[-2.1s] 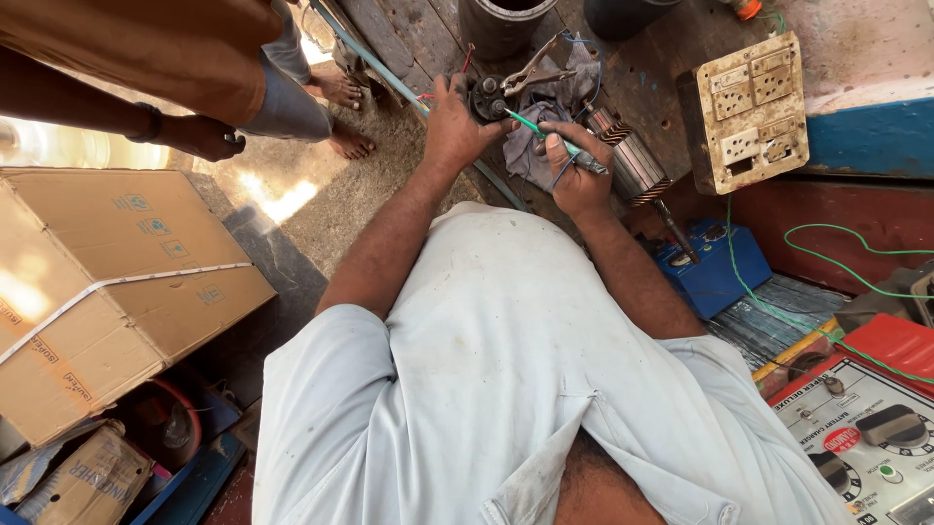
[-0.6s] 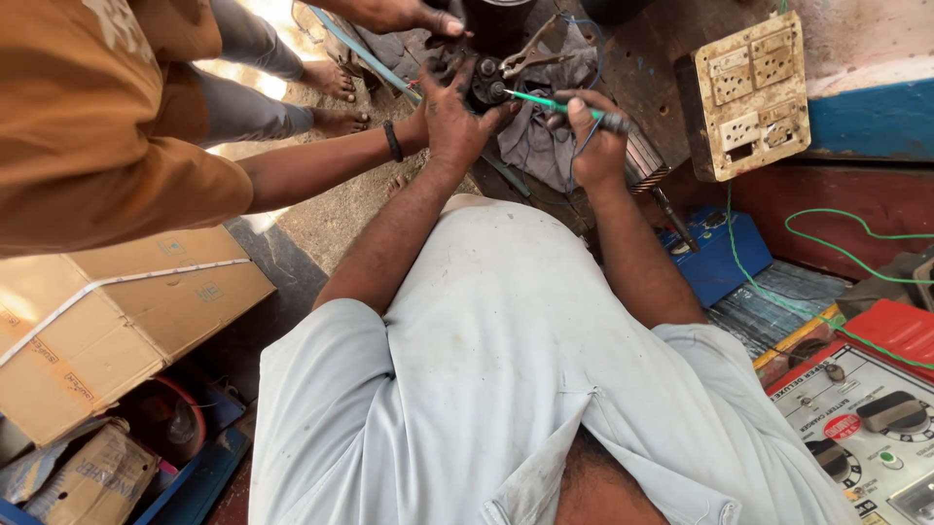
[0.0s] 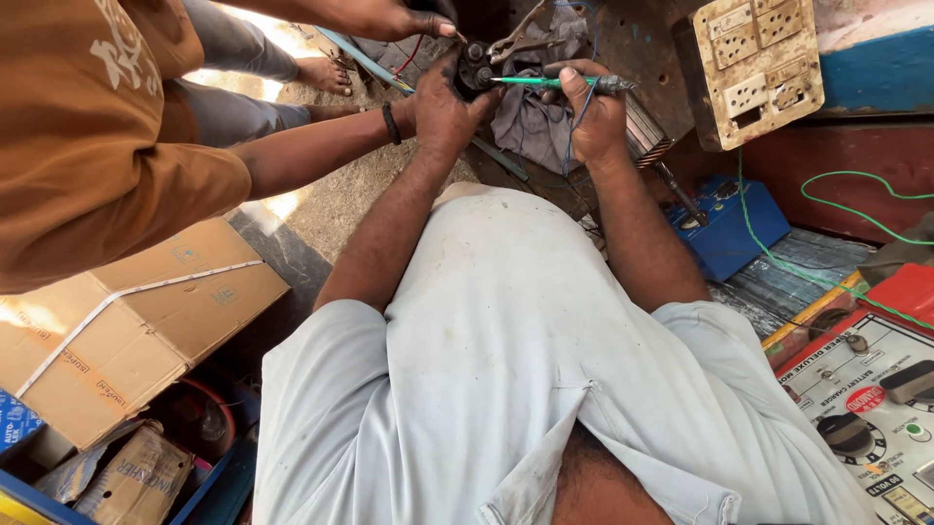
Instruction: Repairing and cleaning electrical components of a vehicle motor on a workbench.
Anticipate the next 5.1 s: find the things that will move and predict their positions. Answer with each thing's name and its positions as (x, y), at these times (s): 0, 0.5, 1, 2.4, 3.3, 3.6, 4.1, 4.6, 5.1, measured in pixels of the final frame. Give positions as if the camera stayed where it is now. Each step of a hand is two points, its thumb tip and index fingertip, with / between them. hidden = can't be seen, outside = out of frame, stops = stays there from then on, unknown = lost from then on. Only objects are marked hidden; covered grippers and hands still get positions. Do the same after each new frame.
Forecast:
green test-light screwdriver with blue wire: (562, 83) (564, 83) (562, 82) (563, 87) (595, 98) (539, 90) (533, 101) (534, 86) (533, 86)
left hand: (502, 98)/(486, 58) (496, 99)/(485, 64) (494, 105)/(494, 78) (495, 105)/(472, 64) (492, 99)/(472, 59) (493, 96)/(469, 55) (489, 91)/(457, 45) stops
right hand: (568, 71)/(551, 73) (571, 72)/(555, 72) (572, 71)/(554, 71) (577, 73)/(557, 75) (579, 78)/(573, 94) (520, 89)/(522, 81) (503, 101)/(507, 92) (500, 92)/(503, 84) (496, 88)/(499, 84)

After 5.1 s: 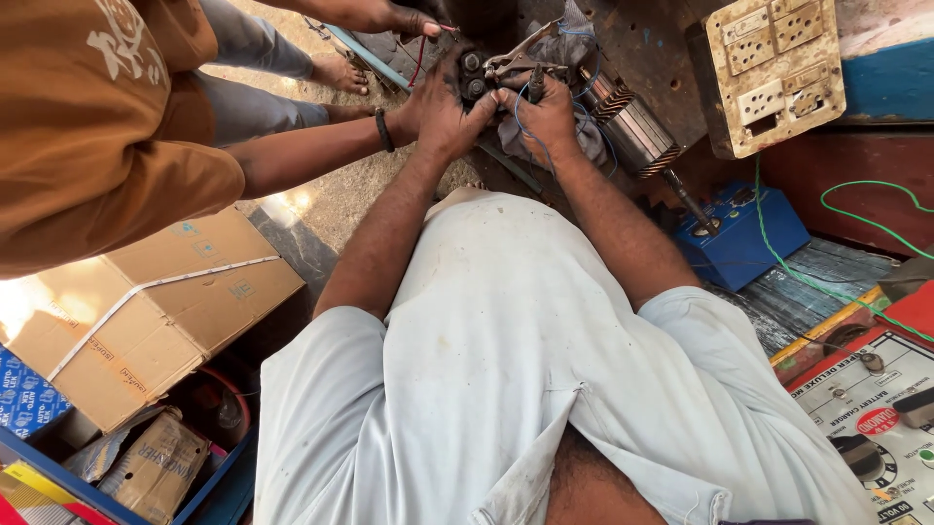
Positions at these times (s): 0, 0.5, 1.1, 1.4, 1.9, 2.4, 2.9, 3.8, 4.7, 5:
green test-light screwdriver with blue wire: (536, 89) (535, 96) (559, 89) (553, 73) (546, 79) (541, 92) (543, 94) (559, 92) (549, 101) (546, 107)
left hand: (499, 101)/(459, 45) (496, 88)/(463, 46) (497, 97)/(465, 60) (490, 96)/(459, 54) (499, 93)/(452, 60) (495, 96)/(454, 56) (497, 103)/(449, 53) (499, 100)/(463, 69) stops
right hand: (498, 92)/(501, 88) (507, 93)/(506, 92) (555, 77)/(554, 82) (545, 66)/(545, 73) (534, 68)/(539, 75) (514, 104)/(525, 88) (519, 107)/(528, 90) (537, 108)/(546, 91) (525, 115)/(537, 99) (522, 120)/(533, 102)

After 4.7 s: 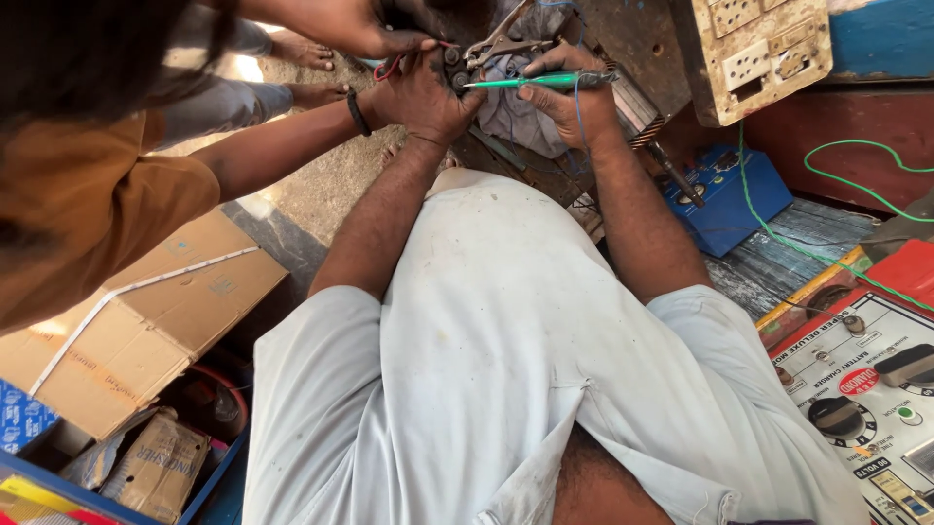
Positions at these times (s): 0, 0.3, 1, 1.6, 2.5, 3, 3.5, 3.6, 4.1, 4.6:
left hand: (492, 84)/(447, 46) (494, 87)/(451, 52) (492, 93)/(447, 40) (492, 92)/(449, 44) (494, 89)/(446, 46) (494, 92)/(450, 40) (495, 92)/(457, 54) (497, 89)/(459, 51) (500, 89)/(463, 53) (498, 89)/(461, 62)

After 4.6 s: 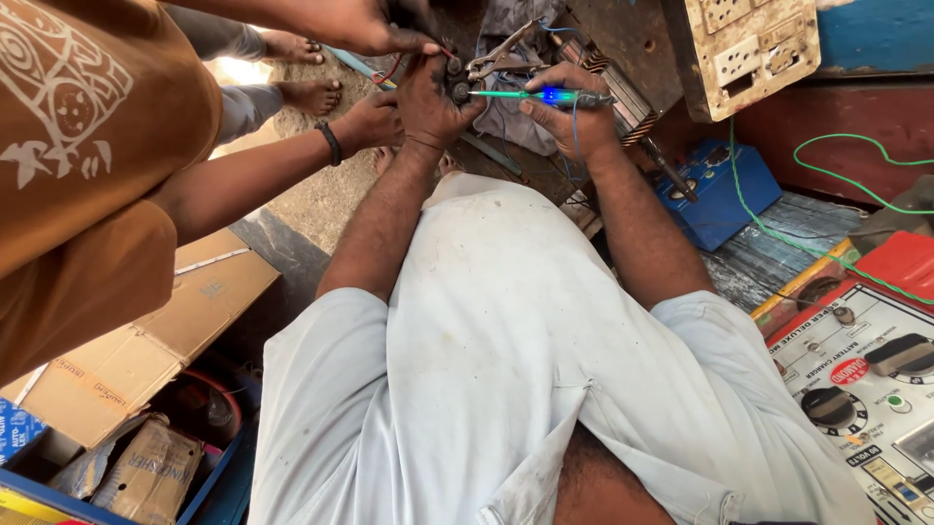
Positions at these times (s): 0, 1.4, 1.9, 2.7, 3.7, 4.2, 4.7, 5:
green test-light screwdriver with blue wire: (544, 96) (574, 94) (565, 110) (557, 105) (556, 102) (555, 102) (563, 112) (569, 107)
black starter solenoid: (455, 80) (482, 86) (476, 80) (469, 86) (469, 84) (468, 84) (478, 94) (480, 94)
left hand: (492, 90)/(456, 62) (506, 100)/(479, 57) (511, 101)/(469, 49) (502, 99)/(464, 54) (502, 95)/(465, 52) (501, 94)/(465, 55) (504, 104)/(476, 65) (506, 109)/(477, 61)
right hand: (520, 109)/(530, 92) (562, 99)/(570, 81) (551, 113)/(558, 100) (535, 115)/(543, 100) (535, 112)/(544, 100) (531, 112)/(543, 99) (541, 122)/(550, 106) (547, 111)/(557, 98)

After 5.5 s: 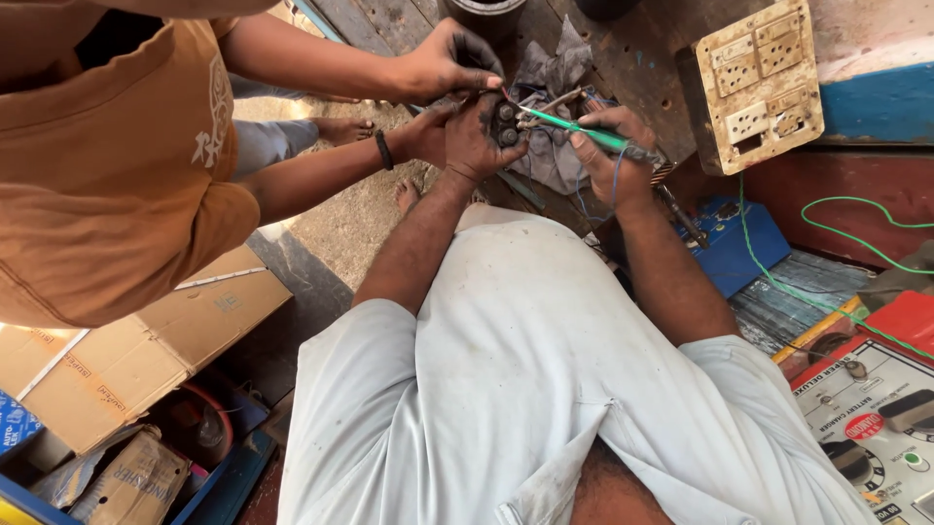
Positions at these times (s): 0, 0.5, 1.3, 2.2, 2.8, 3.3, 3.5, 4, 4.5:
green test-light screwdriver with blue wire: (588, 134) (575, 153) (570, 153) (578, 139) stops
left hand: (527, 138)/(504, 99) (523, 126)/(500, 96) (528, 131)/(496, 80) (528, 132)/(501, 89) stops
right hand: (568, 139)/(579, 128) (556, 156)/(566, 144) (553, 155)/(562, 142) (556, 143)/(564, 134) stops

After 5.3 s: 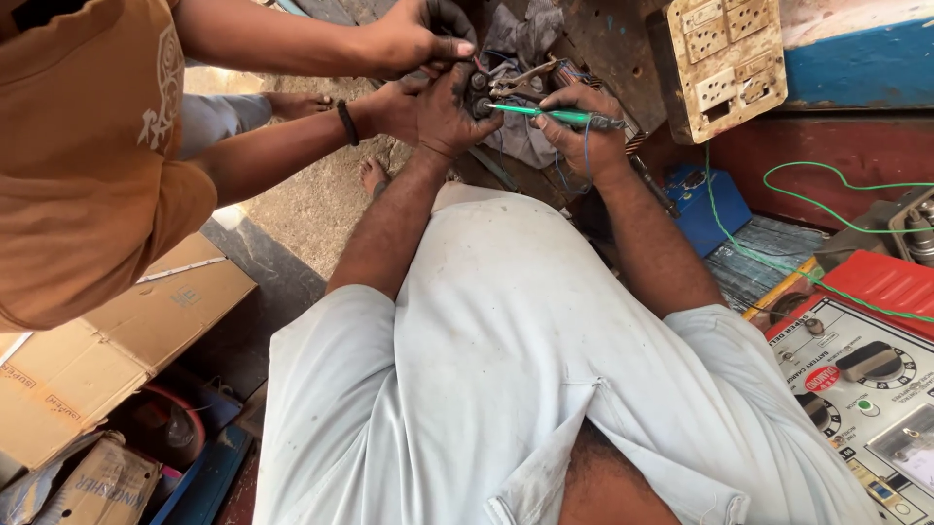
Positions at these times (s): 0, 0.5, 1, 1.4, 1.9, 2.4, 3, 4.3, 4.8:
green test-light screwdriver with blue wire: (558, 114) (561, 115) (562, 116) (564, 118) (562, 120) (565, 117) (564, 117) (570, 124) (583, 120)
right hand: (535, 123)/(545, 110) (537, 122)/(546, 109) (537, 122)/(546, 110) (541, 125)/(550, 111) (543, 122)/(554, 108) (541, 123)/(552, 109) (542, 126)/(551, 112) (545, 130)/(554, 116) (571, 122)/(578, 111)

